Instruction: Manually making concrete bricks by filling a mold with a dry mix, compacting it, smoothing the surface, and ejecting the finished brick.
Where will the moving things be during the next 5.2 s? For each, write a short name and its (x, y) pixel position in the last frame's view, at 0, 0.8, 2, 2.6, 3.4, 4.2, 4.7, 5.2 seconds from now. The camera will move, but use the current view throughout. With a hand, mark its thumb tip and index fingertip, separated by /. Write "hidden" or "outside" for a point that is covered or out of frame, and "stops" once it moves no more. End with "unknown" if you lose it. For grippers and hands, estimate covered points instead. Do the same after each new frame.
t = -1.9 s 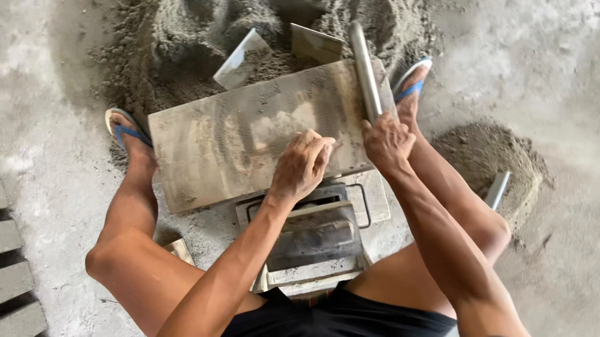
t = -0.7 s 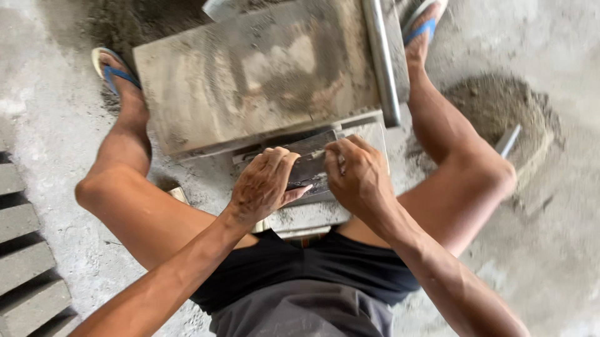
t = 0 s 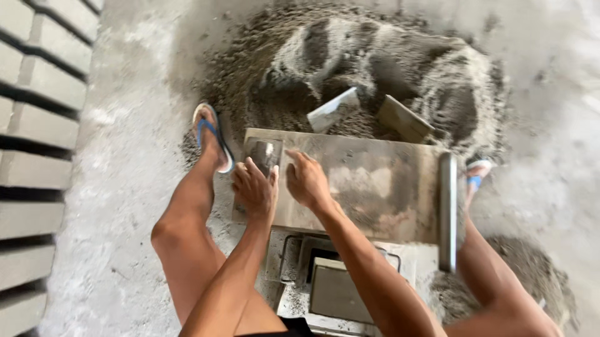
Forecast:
fresh concrete brick: (342, 292) (359, 293) hidden hidden outside outside outside hidden
black rectangular base plate: (330, 264) (364, 268) hidden hidden outside outside outside outside
left hand: (276, 175)/(250, 165) (309, 251)/(314, 264) unknown
right hand: (292, 171)/(285, 157) (403, 280)/(388, 283) unknown

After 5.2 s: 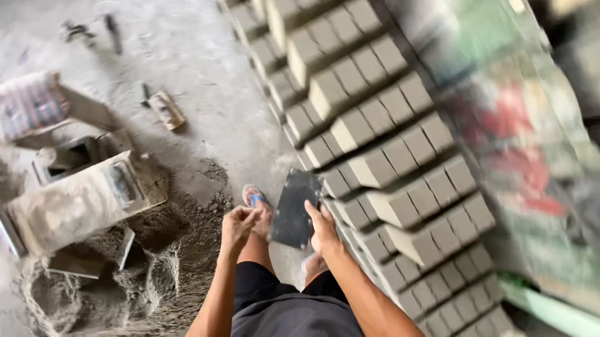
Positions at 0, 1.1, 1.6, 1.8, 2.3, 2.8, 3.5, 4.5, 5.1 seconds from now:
black rectangular base plate: (296, 209) outside outside outside (36, 199) (68, 244) (58, 215) stops
metal brick mold with handles: (66, 159) (66, 159) (66, 159) (66, 159) (66, 159) (66, 159) (66, 159) (90, 154) (44, 197)
left hand: (261, 214)/(260, 217) (16, 162)/(23, 160) outside outside (39, 192)/(68, 189) (74, 235)/(98, 238) (71, 208)/(91, 209) (127, 151)/(128, 146) (94, 184)/(90, 181)
right hand: (296, 203)/(306, 202) outside outside outside (13, 205)/(14, 212) (53, 248)/(44, 258) (29, 219)/(21, 232) (54, 171)/(57, 171) outside

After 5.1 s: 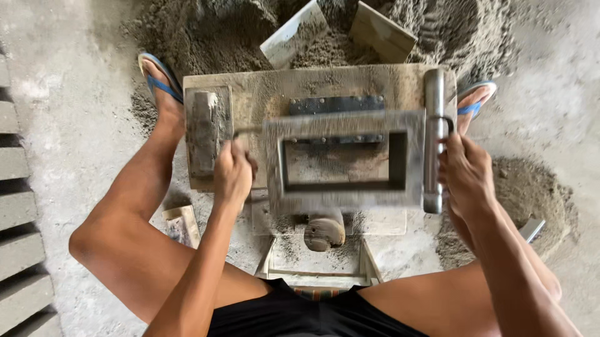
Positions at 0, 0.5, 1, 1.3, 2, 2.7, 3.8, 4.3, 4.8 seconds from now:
metal brick mold with handles: (344, 161) (341, 111) stops
light metal scraper plate: (294, 35) (294, 35) (309, 28) (259, 13) (284, 34) outside (330, 69) (289, 48) (309, 49)
dusty brown scraper plate: (382, 34) (382, 34) (370, 31) (394, 19) (355, 42) outside (349, 124) (335, 92) (380, 115)
left hand: (236, 147)/(250, 159) (235, 70)/(239, 77) (305, 38)/(299, 46) (250, 23)/(248, 25) (283, 53)/(285, 62) (286, 20)/(284, 1) (301, 80)/(319, 78) (288, 99)/(280, 93) (288, 98)/(296, 70)
right hand: (452, 136)/(436, 150) (444, 89)/(444, 84) (379, 31)/(379, 35) (410, 15)/(414, 17) (356, 47)/(352, 57) (421, 18)/(403, 20) (387, 114)/(373, 114) (370, 90)/(356, 93) (439, 135)/(422, 125)

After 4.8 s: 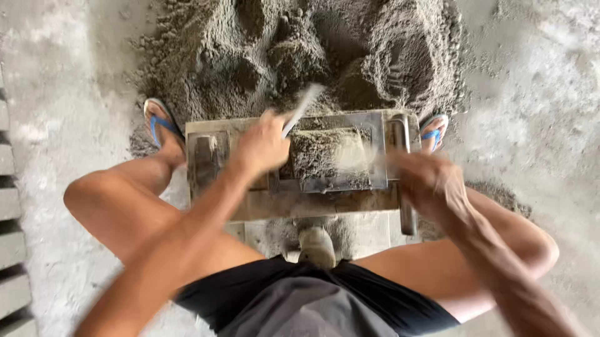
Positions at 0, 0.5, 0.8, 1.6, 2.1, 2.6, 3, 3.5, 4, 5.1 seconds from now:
steel rod: (404, 173) (404, 173) (404, 173) (404, 173) (404, 173) (404, 173) (404, 173) (401, 174) (447, 178) (371, 188)
light metal scraper plate: (300, 110) (263, 92) (239, 127) (287, 89) stops
dusty brown scraper plate: (361, 157) (456, 134) (426, 146) (348, 87) (353, 87) stops
wooden tamper block: hidden hidden (181, 221) (181, 221) (173, 259) (146, 245) (211, 150) (334, 148) (331, 154) (315, 148)
left hand: (284, 149)/(289, 125) (238, 138)/(276, 76) (238, 145)/(227, 136) (219, 82)/(218, 75) (183, 237)/(154, 236) (161, 237)/(149, 236) (235, 160)/(218, 121) (373, 168)/(353, 138) (376, 176)/(353, 142) (290, 182)/(290, 132)
right hand: (408, 178)/(394, 171) (460, 152)/(465, 171) (414, 152)/(417, 163) (359, 81)/(357, 78) (119, 200)/(111, 184) (73, 200)/(71, 198) (423, 122)/(420, 118) (407, 150)/(410, 149) (483, 141)/(453, 144) (343, 160)/(349, 169)

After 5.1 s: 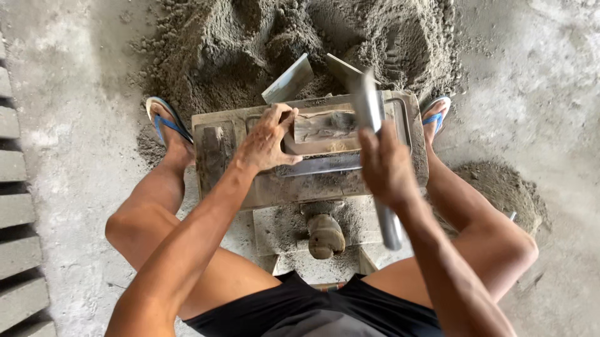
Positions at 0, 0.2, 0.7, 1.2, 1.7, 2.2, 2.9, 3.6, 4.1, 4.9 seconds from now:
steel rod: (379, 159) (368, 177) (391, 115) (349, 171) (361, 170) (354, 141) (411, 119) (396, 120) stops
wooden tamper block: (321, 129) (325, 131) (326, 131) (326, 133) (323, 132) (319, 136) (336, 129) outside (356, 5) hidden
left hand: (299, 165)/(295, 116) (297, 167)/(296, 118) (297, 173)/(295, 122) (305, 166)/(295, 121) (297, 164)/(294, 119) (298, 171)/(290, 126) (347, 153)/(345, 119) (318, 37)/outside (360, 34)/outside (358, 148)/(371, 125)
right hand: (351, 132)/(356, 143) (350, 143)/(351, 165) (356, 150)/(359, 147) (343, 143)/(341, 175) (342, 136)/(341, 167) (346, 123)/(342, 150) (412, 128)/(416, 140) (337, 45)/outside (390, 58)/(408, 15) (362, 120)/(386, 99)

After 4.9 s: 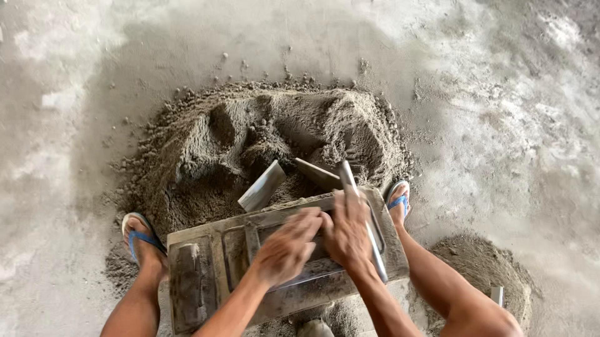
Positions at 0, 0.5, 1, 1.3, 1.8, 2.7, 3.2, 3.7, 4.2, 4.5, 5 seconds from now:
gray ridged metal scoop plate: (497, 296) (497, 296) (499, 293) (555, 251) (277, 156) (275, 203) (266, 215) (310, 228) (536, 224) outside outside
left hand: (316, 247)/(324, 223) (405, 232)/(399, 205) (544, 292)/(513, 279) (475, 225)/(462, 214) (209, 188)/(213, 202) (202, 192)/(213, 196) (214, 200)/(228, 198) (279, 241)/(268, 222) (421, 230)/(412, 202) (545, 276)/(536, 255) (543, 285)/(538, 275)
right hand: (318, 218)/(336, 195) (488, 265)/(479, 258) (501, 317)/(498, 320) (564, 264)/(565, 269) (297, 156)/(295, 158) (274, 195)/(272, 196) (283, 204)/(273, 203) (328, 234)/(320, 229) (558, 236)/(559, 226) outside outside

